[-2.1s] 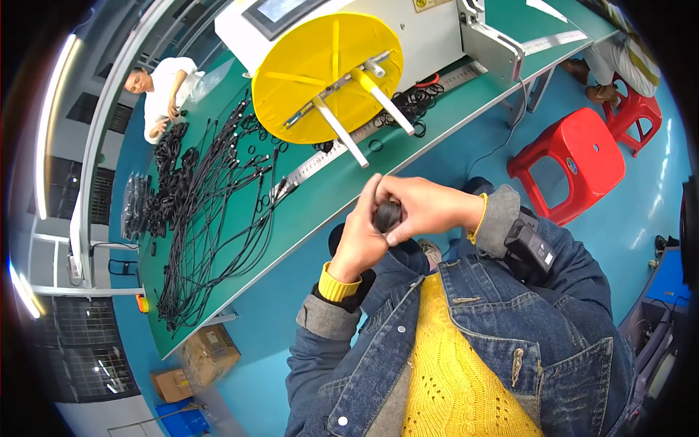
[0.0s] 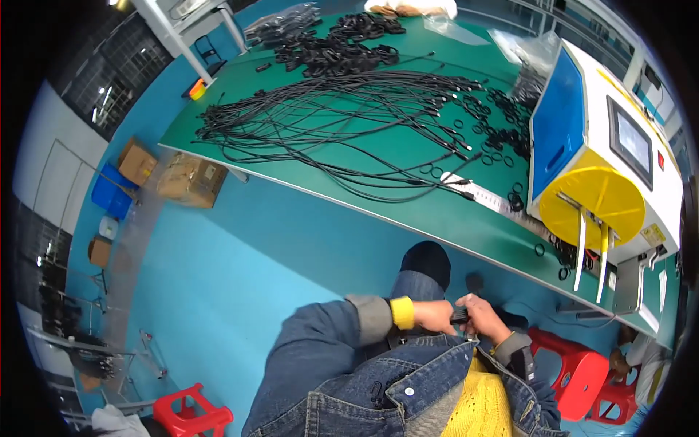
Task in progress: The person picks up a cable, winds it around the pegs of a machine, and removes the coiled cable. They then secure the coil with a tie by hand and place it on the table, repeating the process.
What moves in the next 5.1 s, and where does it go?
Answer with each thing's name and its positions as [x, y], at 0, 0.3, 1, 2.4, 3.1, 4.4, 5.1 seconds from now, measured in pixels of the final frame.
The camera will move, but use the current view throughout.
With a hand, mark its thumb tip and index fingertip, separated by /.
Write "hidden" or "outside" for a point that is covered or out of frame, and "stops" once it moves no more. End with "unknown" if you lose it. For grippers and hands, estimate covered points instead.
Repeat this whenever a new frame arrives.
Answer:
black cable: hidden hidden [401, 82] [557, 293] [568, 204] [587, 245] [593, 252]
left hand: [455, 336]/[452, 328] [372, 100]/[364, 104] [379, 86]/[378, 85] [549, 290]/[554, 282] [568, 215]/[563, 213] [560, 239]/[569, 229] [578, 261]/[590, 244]
right hand: [464, 300]/[465, 309] [473, 320]/[470, 326] [482, 322]/[480, 324] [587, 314]/[606, 309] [589, 235]/[588, 247] [549, 311]/[547, 317] [570, 285]/[570, 292]

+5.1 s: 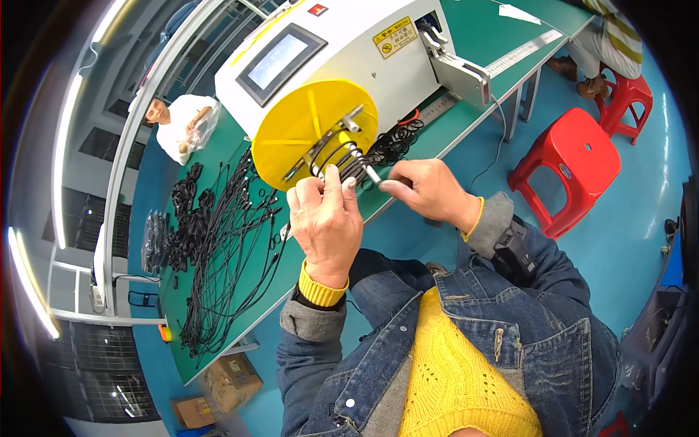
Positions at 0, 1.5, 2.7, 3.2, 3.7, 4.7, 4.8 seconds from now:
black cable: [343, 164] [364, 175] [402, 261] [402, 256] [403, 258] [380, 269] [372, 270]
left hand: [343, 186]/[330, 168] [360, 189]/[350, 178] [405, 231]/[419, 254] [414, 253]/[412, 267] [416, 271]/[416, 274] [402, 275]/[397, 278] [394, 274]/[389, 279]
right hand: [388, 185]/[402, 182] [367, 185]/[371, 156] [408, 247]/[412, 238] [403, 254]/[402, 248] [409, 259]/[409, 255] [378, 248]/[360, 232] [366, 203]/[365, 186]

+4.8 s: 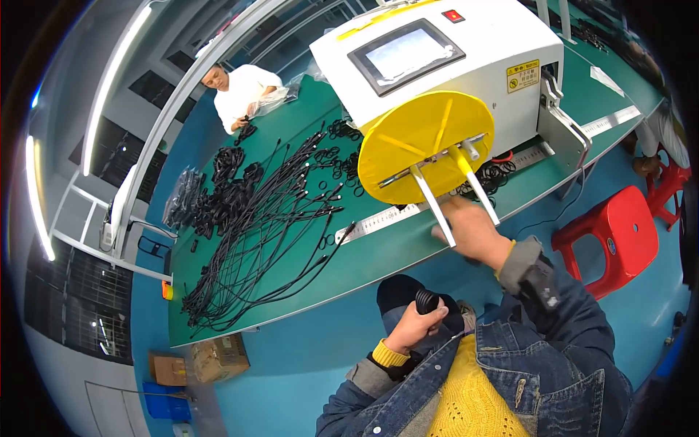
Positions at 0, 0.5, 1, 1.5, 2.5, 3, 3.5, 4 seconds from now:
black cable: [427, 302] [406, 288] [423, 286] [426, 282] [430, 290] [444, 290] [433, 287] [441, 293]
black elastic tie: hidden hidden hidden [452, 289] [457, 297] [448, 292] [438, 287] [444, 291]
left hand: [448, 311]/[441, 314] [426, 284]/[428, 286] [449, 288]/[447, 283] [447, 284]/[448, 279] [448, 298]/[443, 302] [460, 306]/[454, 304] [420, 272]/[456, 267] [428, 269]/[458, 285]
right hand: [441, 232]/[444, 214] [433, 255]/[437, 261] [450, 282]/[453, 292] [452, 280]/[453, 289] [468, 282]/[459, 285] [469, 288]/[457, 265] [466, 270]/[462, 271] [465, 275]/[464, 268]

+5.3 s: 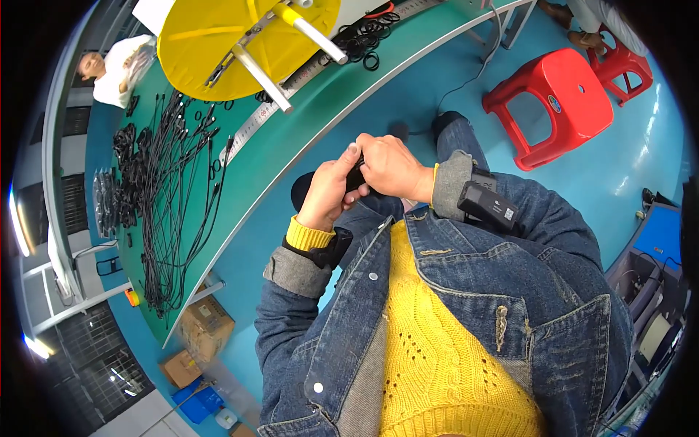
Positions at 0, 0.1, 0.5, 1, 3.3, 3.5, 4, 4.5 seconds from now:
black cable: hidden hidden hidden hidden [185, 193] [177, 191] [137, 215] [214, 255]
left hand: [351, 145]/[364, 172] [353, 151]/[367, 177] [354, 169]/[369, 185] [377, 185]/[384, 188] [187, 191]/[185, 194] [178, 194]/[177, 196] [136, 218]/[137, 216] [200, 282]/[202, 280]
right hand: [363, 162]/[367, 152] [360, 167]/[366, 159] [355, 176]/[362, 165] [362, 174]/[365, 164] [256, 390]/[215, 362] [261, 387]/[217, 362] [327, 326]/[244, 320] [272, 228]/[215, 205]

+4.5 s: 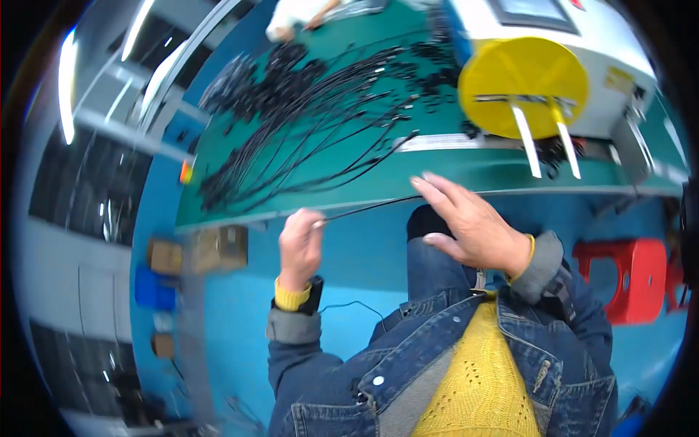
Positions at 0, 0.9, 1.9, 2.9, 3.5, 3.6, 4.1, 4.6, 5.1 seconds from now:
black cable: [349, 212] [531, 249] [516, 108] [523, 119] [536, 131] [541, 138] [541, 139] [544, 145] [547, 149]
left hand: [317, 222]/[319, 222] [518, 256]/[523, 254] [513, 114]/[510, 112] [500, 128]/[499, 114] [508, 150]/[510, 132] [517, 148]/[521, 128] [536, 149]/[539, 123] [528, 153]/[516, 102] [539, 158]/[538, 130]
right hand: [437, 234]/[422, 183] [562, 251]/[558, 242] [551, 131]/[555, 135] [558, 237]/[558, 238] [558, 233]/[558, 234] [560, 226]/[560, 225] [546, 159]/[564, 137] [542, 161]/[563, 105] [545, 158]/[563, 131]

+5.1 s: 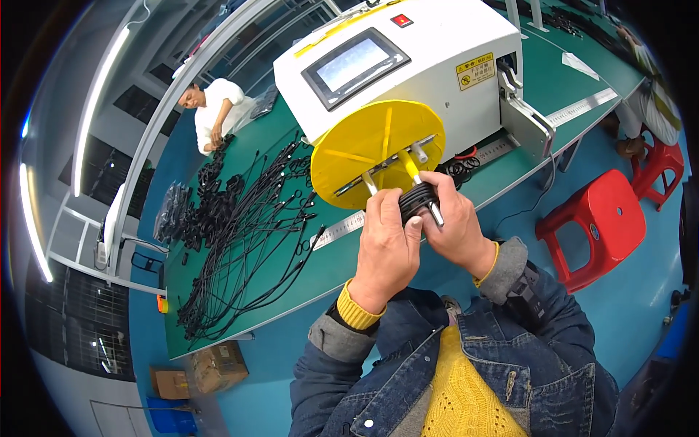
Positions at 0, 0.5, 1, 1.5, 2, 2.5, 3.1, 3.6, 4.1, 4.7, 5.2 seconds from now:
black cable: [416, 201] [444, 249] [421, 293] [423, 304] [425, 304] [428, 297] [413, 282] [398, 237] [390, 255] [430, 285] [398, 281]
black elastic tie: [452, 201] [452, 201] [452, 201] [452, 201] [452, 201] [452, 201] [452, 201] [438, 194] [417, 259] [406, 269] [397, 277]
left hand: [409, 215]/[399, 190] [440, 266]/[428, 250] [405, 259]/[423, 268] [431, 278]/[441, 300] [438, 297]/[439, 313] [440, 308]/[437, 313] [431, 293]/[427, 297] [419, 238]/[419, 243] [414, 259]/[414, 261] [444, 301]/[437, 296] [369, 259]/[419, 266]
right hand: [420, 208]/[425, 174] [446, 252]/[452, 233] [433, 279]/[436, 270] [434, 289]/[440, 282] [430, 301]/[432, 302] [431, 297]/[434, 292] [449, 237]/[450, 227] [437, 188]/[442, 193] [433, 264]/[430, 270] [434, 288]/[424, 265] [447, 264]/[445, 268]

